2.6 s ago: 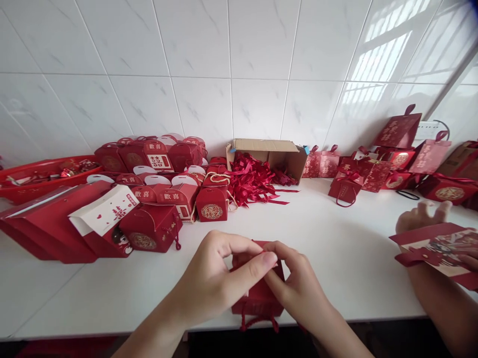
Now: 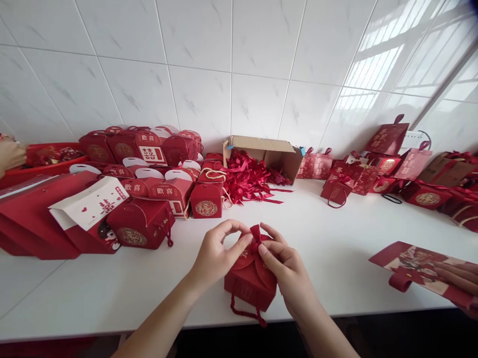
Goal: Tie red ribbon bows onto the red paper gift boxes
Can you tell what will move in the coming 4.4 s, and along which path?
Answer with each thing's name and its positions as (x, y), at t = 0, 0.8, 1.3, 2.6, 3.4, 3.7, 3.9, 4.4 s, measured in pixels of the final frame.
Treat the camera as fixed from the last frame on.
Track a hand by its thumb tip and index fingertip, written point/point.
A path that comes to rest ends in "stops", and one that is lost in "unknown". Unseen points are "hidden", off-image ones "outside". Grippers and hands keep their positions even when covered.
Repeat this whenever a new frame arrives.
red paper gift box with cord handle: (251, 276) (251, 287) (252, 288) (252, 287) (255, 287) (254, 286) stops
red satin ribbon: (255, 239) (256, 257) (250, 263) (253, 264) (260, 263) stops
left hand: (253, 238)/(251, 232) (249, 253)/(252, 258) (243, 254)/(252, 262) (248, 267)/(243, 258) (261, 254)/(241, 260) (259, 258)/(241, 258) (259, 261)/(239, 260) (260, 262)/(241, 262)
right hand: (259, 243)/(253, 257) (269, 248)/(261, 236) (273, 263)/(241, 260) (262, 274)/(239, 278) (275, 258)/(262, 258) (271, 259)/(264, 246) (268, 255)/(265, 247) (279, 247)/(285, 238)

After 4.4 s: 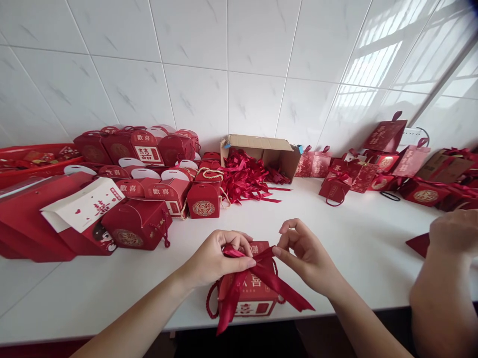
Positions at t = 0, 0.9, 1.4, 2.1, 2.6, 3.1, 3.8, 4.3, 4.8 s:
red paper gift box with cord handle: (249, 284) (254, 283) (256, 282) (255, 282) (308, 249) (323, 203) stops
red satin ribbon: (258, 263) (262, 264) (262, 265) (255, 265) (311, 234) (327, 189) stops
red paper gift box with cord handle: (137, 225) (137, 225) (137, 225) (137, 225) (137, 225) (183, 242) (241, 264) (243, 262) (235, 259)
red satin ribbon: hidden hidden hidden hidden hidden hidden (268, 201) (295, 188) (286, 236)
left hand: (256, 263)/(237, 263) (259, 265)/(238, 264) (260, 268)/(233, 264) (231, 237)/(239, 231) (198, 266)/(198, 247) unknown
right hand: (275, 247)/(281, 238) (282, 250)/(293, 250) (284, 250)/(300, 255) (304, 328)/(281, 233) (310, 270)/(325, 231) (316, 266)/(315, 250) (271, 204)/(274, 200) (326, 159)/(313, 161) (290, 218)/(285, 216)

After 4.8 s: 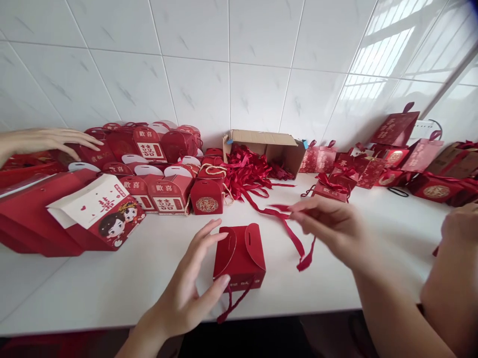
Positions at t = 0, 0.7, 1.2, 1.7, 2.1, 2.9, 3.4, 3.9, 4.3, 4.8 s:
red paper gift box with cord handle: (240, 257) (245, 260) (246, 260) (246, 261) (248, 261) (249, 263) (244, 264) (239, 264) stops
red satin ribbon: (293, 234) (288, 246) (278, 248) (276, 294) (277, 285) (277, 262) (269, 273) (261, 234) (230, 239) (227, 240)
left hand: (222, 274)/(227, 236) (236, 249)/(247, 229) (241, 238)/(244, 245) (240, 241)/(245, 246) (240, 245)/(250, 242) (243, 243)/(251, 246) (232, 230)/(236, 233) (217, 245)/(214, 242) (210, 242)/(210, 239) (211, 243)/(209, 237)
right hand: (297, 215)/(291, 213) (274, 244)/(267, 248) (266, 246)/(258, 247) (264, 242)/(264, 231) (262, 253)/(267, 264) (257, 252)/(282, 257) (245, 231)/(244, 234) (262, 211)/(261, 229) (228, 236)/(239, 253) (229, 237)/(236, 250)

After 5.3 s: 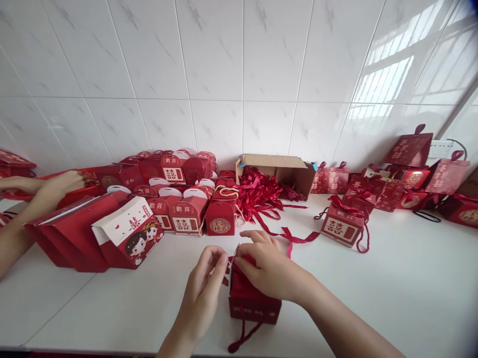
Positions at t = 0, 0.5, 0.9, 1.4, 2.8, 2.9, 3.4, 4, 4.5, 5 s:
red paper gift box with cord handle: (254, 293) (256, 286) (257, 286) (259, 283) (261, 289) (261, 289) (261, 289) (260, 296) (263, 297) (264, 288)
red satin ribbon: (233, 265) (237, 258) (273, 264) (271, 268) (285, 259) (286, 261) (285, 266) (288, 265) (293, 270) (288, 261)
left hand: (229, 256)/(227, 264) (190, 254)/(183, 256) (246, 259)/(238, 269) (233, 265)/(224, 278) (226, 225)/(228, 213) (230, 225)/(233, 213) (229, 210)/(235, 200) (243, 167)/(254, 164) (250, 172)/(261, 169) (248, 163)/(259, 162)
right hand: (238, 259)/(234, 268) (279, 257)/(273, 243) (281, 269)/(284, 278) (309, 271)/(322, 287) (321, 237)/(316, 237) (322, 234)/(315, 236) (323, 213)/(317, 222) (307, 177)/(292, 188) (313, 172)/(293, 181) (314, 166)/(296, 176)

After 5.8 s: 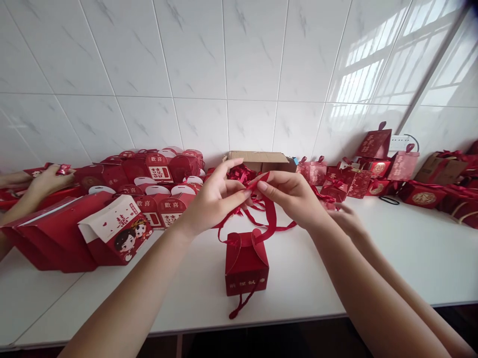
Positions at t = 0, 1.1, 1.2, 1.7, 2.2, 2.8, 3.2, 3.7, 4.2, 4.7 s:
red satin ribbon: (263, 195) (248, 247) (248, 247) (249, 245) (252, 249) (262, 245) (260, 237) (256, 241) (244, 242) (250, 238)
left hand: (253, 190)/(245, 161) (200, 250)/(199, 246) (218, 247)/(215, 244) (234, 240)/(224, 255) (231, 245)/(216, 256) (263, 252)/(254, 242) (250, 236)/(249, 233) (238, 236)/(232, 236) (241, 244)/(229, 252) (250, 232)/(244, 230)
right hand: (259, 186)/(250, 192) (311, 237)/(312, 232) (293, 232)/(291, 233) (261, 246)/(274, 265) (275, 252)/(281, 259) (271, 240)/(270, 247) (271, 241)/(265, 235) (257, 239)/(257, 251) (251, 245)/(247, 249) (249, 244)/(245, 258)

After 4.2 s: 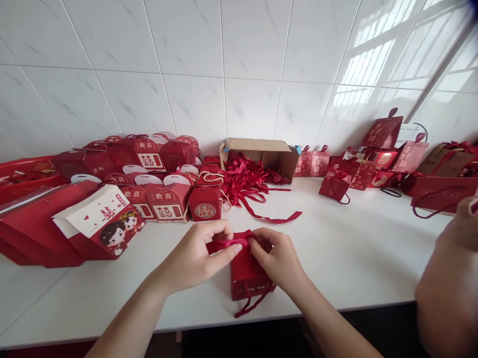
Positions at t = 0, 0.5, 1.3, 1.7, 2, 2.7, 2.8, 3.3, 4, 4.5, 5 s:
red paper gift box with cord handle: (250, 268) (246, 269) (245, 271) (247, 269) (246, 270) (247, 269) (247, 269) (242, 278) stops
red satin ribbon: (243, 239) (249, 234) (245, 241) (251, 239) (250, 237) (250, 237) (252, 239) (247, 256) (244, 254) (233, 259) (232, 260)
left hand: (239, 243)/(225, 251) (249, 229)/(243, 225) (243, 242)/(241, 239) (244, 241)/(243, 236) (244, 241)/(246, 234) (243, 236)/(242, 235) (245, 242)/(246, 242) (239, 250)/(245, 255) (235, 250)/(242, 255) (228, 244)/(232, 249) (229, 242)/(234, 247)
right hand: (250, 241)/(246, 246) (248, 242)/(243, 256) (252, 247)/(246, 241) (255, 247)/(254, 238) (257, 244)/(249, 245) (252, 236)/(247, 251) (252, 238)/(247, 253) (263, 256)/(259, 260) (261, 253)/(241, 244) (252, 262)/(228, 264) (251, 265)/(226, 267)

